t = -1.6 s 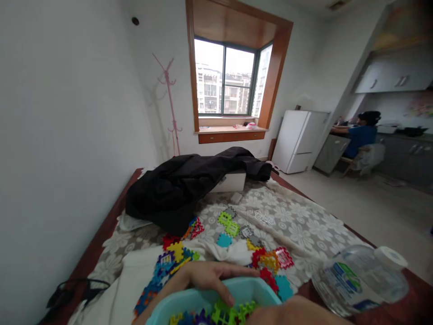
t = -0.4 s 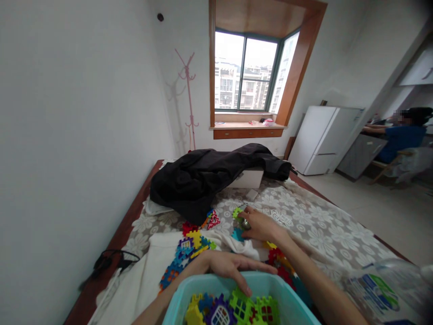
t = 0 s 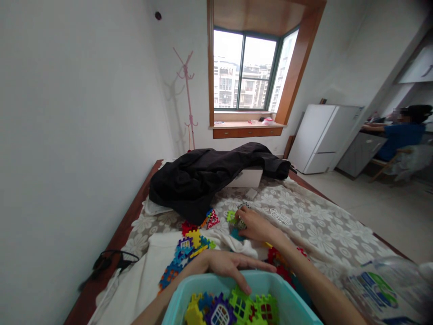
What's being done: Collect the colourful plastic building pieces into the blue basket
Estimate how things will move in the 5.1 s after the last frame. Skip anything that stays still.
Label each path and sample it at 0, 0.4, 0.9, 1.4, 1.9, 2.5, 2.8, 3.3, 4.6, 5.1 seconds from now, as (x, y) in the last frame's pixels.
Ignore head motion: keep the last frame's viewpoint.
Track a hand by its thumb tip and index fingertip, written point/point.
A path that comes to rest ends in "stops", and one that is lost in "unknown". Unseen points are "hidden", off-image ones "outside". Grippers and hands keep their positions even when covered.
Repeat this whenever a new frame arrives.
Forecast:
bunch of green, grey and teal building pieces: (240, 223) (243, 220) (237, 231) (245, 210) (244, 209) (235, 218) (232, 222) (264, 234) (263, 243) (261, 226)
right hand: (241, 235)/(236, 220) (247, 229)/(238, 220) (242, 241)/(233, 230) (244, 216)/(240, 209) (247, 218)/(242, 203) (240, 224)/(232, 212) (241, 226)/(232, 215) (272, 231)/(258, 229) (264, 256)/(253, 241) (256, 234)/(251, 224)

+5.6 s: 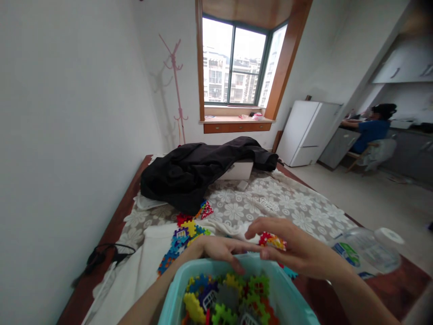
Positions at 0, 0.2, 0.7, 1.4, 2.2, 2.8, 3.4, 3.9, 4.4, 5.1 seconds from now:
light blue plastic basket: (233, 297) (232, 303) outside outside outside outside stops
bunch of green, grey and teal building pieces: (242, 278) (237, 313) hidden hidden hidden hidden hidden hidden hidden hidden
bunch of red and orange building pieces: (272, 242) (272, 242) (268, 253) (273, 245) hidden hidden hidden hidden hidden hidden
bunch of red and teal building pieces: hidden hidden hidden hidden (276, 242) (281, 232) (277, 227) (268, 229) (256, 216) (255, 250)
white cloth: (153, 262) (153, 262) (153, 262) (153, 262) (153, 262) (153, 262) (153, 262) (184, 277) stops
right hand: (262, 259)/(248, 244) (281, 246)/(272, 233) (263, 261)/(262, 236) (263, 243)/(270, 237) outside (285, 241)/(275, 225) (275, 231)/(274, 228) (264, 229)/(260, 223) (252, 216)/(252, 215) (257, 258)/(240, 234)

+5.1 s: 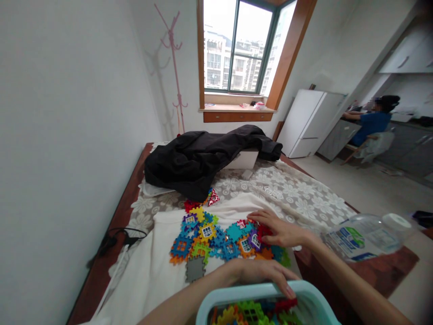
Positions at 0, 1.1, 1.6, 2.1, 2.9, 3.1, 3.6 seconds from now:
bunch of red and teal building pieces: (263, 234) (303, 290) hidden hidden hidden hidden hidden
bunch of green, blue and orange building pieces: (275, 254) (275, 254) (276, 251) (264, 252) hidden hidden hidden
right hand: (263, 241)/(247, 219) (305, 304)/(280, 280) (276, 255)/(269, 238) (268, 264)/(259, 252) (268, 270)/(250, 260) (242, 258)/(227, 224) (241, 252)/(232, 235)

